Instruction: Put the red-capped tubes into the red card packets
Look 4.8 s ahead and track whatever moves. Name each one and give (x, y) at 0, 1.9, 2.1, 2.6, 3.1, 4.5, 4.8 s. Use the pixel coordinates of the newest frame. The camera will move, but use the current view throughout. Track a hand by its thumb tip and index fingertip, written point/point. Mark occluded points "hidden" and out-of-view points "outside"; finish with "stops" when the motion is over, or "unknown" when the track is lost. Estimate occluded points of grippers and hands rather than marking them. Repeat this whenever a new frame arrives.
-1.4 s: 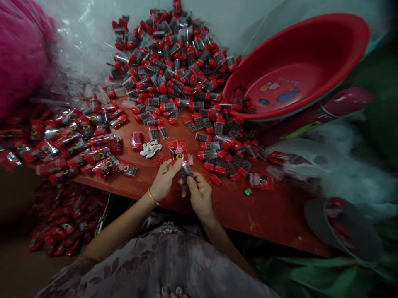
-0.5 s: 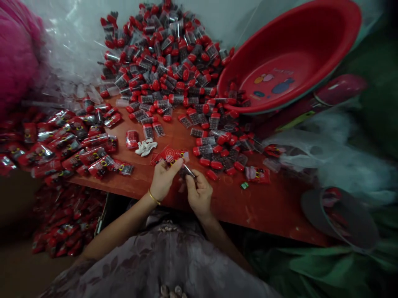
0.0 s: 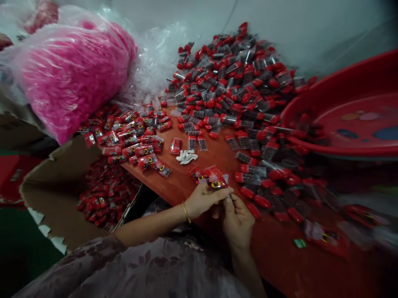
filled red card packet: (176, 147) (176, 147) (177, 147) (136, 161) hidden hidden hidden
red card packet: hidden (223, 174) (223, 174) (223, 174) (223, 174) (225, 186) (227, 185)
left hand: (231, 189)/(236, 193) (134, 152)/(140, 143) (178, 144)/(182, 138) (135, 159)/(141, 152) unknown
right hand: (223, 196)/(218, 194) (162, 174)/(165, 169) (233, 187)/(241, 176) (224, 178)/(226, 168) (215, 180)/(211, 175) (253, 199)/(253, 195) (250, 210)/(252, 211)

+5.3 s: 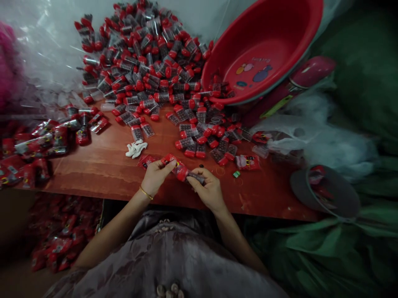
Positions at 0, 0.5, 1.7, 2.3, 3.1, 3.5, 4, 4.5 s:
red card packet: (174, 166) (168, 160) (118, 156) (57, 164) stops
red-capped tube: (193, 176) (187, 169) hidden hidden hidden hidden hidden hidden
red card packet: hidden hidden (147, 164) (147, 164) (146, 156) (160, 142) (149, 159) (150, 162)
left hand: (179, 162)/(178, 164) (181, 163)/(173, 175) (126, 156)/(132, 158) (146, 169)/(145, 161) (151, 155)/(150, 156) (154, 153)/(151, 142) (150, 154)/(151, 155) (154, 155)/(151, 161)
right hand: (188, 177)/(190, 178) (183, 169)/(184, 169) (158, 158)/(163, 155) (154, 169)/(150, 162) (155, 157)/(156, 158) (166, 144)/(165, 152) (166, 158)/(162, 160) (185, 162)/(179, 154)

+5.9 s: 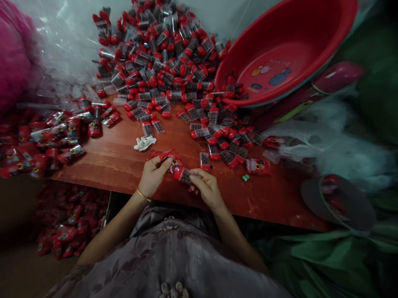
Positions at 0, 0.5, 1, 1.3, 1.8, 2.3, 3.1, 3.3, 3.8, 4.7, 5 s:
red card packet: (173, 165) (173, 159) (167, 156) (162, 158) (129, 161) (89, 155) stops
red-capped tube: (185, 175) (187, 170) (184, 167) (176, 167) hidden hidden hidden hidden hidden hidden hidden
red card packet: hidden hidden hidden hidden (162, 159) (162, 162) (177, 162) (176, 159) (175, 159) (176, 159) (176, 156)
red-capped tube: (205, 161) (205, 161) (205, 161) (205, 161) (205, 161) (205, 161) (205, 161) (205, 160) (202, 160) (192, 173) (189, 171)
left hand: (176, 159)/(177, 159) (181, 164)/(176, 162) (180, 160)/(181, 162) (174, 157)/(179, 161) (137, 159)/(142, 163) (155, 161)/(153, 158) (182, 160)/(178, 163) (179, 156)/(174, 157) (176, 152)/(172, 158) (185, 164)/(181, 163) (182, 162)/(180, 165)
right hand: (190, 176)/(186, 177) (189, 172)/(185, 170) (180, 169)/(178, 171) (173, 169)/(172, 169) (154, 167)/(157, 167) (171, 162)/(168, 158) (181, 164)/(179, 171) (207, 162)/(197, 157) (202, 165)/(197, 161) (192, 173)/(187, 175) (191, 171)/(186, 172)

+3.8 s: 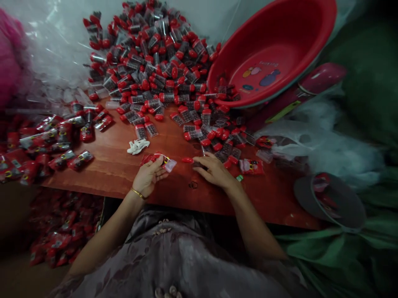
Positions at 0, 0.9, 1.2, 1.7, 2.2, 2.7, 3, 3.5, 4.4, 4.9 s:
red card packet: (165, 162) (166, 163) (167, 159) (171, 156) (171, 156) (164, 152) (163, 152) (166, 156) (168, 159) (167, 159)
red-capped tube: (194, 162) (184, 175) (182, 173) (186, 171) (186, 171) (186, 168) (188, 170) (182, 172) stops
left hand: (166, 156)/(164, 161) (175, 167)/(172, 166) (172, 165)/(172, 168) (178, 170)/(177, 167) (179, 165)/(179, 169) (166, 152)/(164, 155) (166, 148)/(161, 154) (170, 151)/(167, 157) (177, 162)/(172, 162) (175, 162)/(174, 165)
right hand: (194, 167)/(189, 163) (183, 176)/(179, 178) (182, 174)/(178, 175) (184, 173)/(180, 175) (182, 173)/(179, 172) (189, 173)/(183, 168) (193, 179)/(189, 166) (188, 181)/(186, 167) (187, 176)/(185, 163) (185, 178)/(183, 165)

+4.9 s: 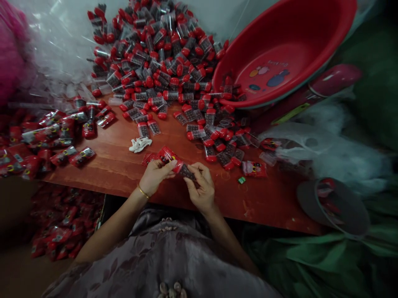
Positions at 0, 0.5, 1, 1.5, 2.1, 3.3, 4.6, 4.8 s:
red card packet: (170, 159) (171, 157) (169, 160) (172, 152) (180, 151) (192, 149) (178, 175) (176, 176)
red-capped tube: (185, 171) (187, 170) (184, 171) (189, 166) (192, 163) (198, 166) (199, 158) (199, 158)
left hand: (178, 162)/(176, 164) (180, 162)/(181, 165) (184, 161)/(184, 160) (186, 159)/(187, 161) (189, 159)/(190, 162) (197, 162)/(196, 167) (180, 178)/(173, 182) (177, 178)/(172, 180)
right hand: (188, 178)/(186, 165) (186, 174)/(186, 161) (186, 172)/(183, 168) (189, 170)/(187, 165) (192, 169)/(190, 168) (199, 169)/(196, 167) (187, 177)/(182, 172) (180, 180)/(177, 176)

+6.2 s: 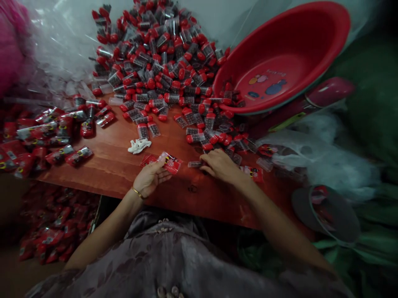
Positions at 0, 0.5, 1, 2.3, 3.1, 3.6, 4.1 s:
red card packet: (170, 162) (177, 166) (180, 170) (99, 162) (86, 168) stops
red-capped tube: (196, 164) (198, 178) (188, 184) hidden hidden hidden hidden
red card packet: (149, 161) (149, 161) (149, 161) (149, 161) (149, 161) (156, 160) (165, 168)
red-capped tube: hidden hidden hidden (208, 155) (187, 160) stops
left hand: (168, 157)/(168, 161) (173, 158)/(172, 164) (178, 163)/(173, 164) (112, 164)/(109, 166) (148, 166)/(150, 159) (157, 164)/(157, 160) (168, 168)/(167, 167)
right hand: (201, 166)/(201, 163) (196, 184)/(199, 181) (188, 183)/(186, 183) (198, 158)/(204, 151) (150, 168)/(148, 161) (158, 165)/(153, 163) (172, 164)/(170, 168)

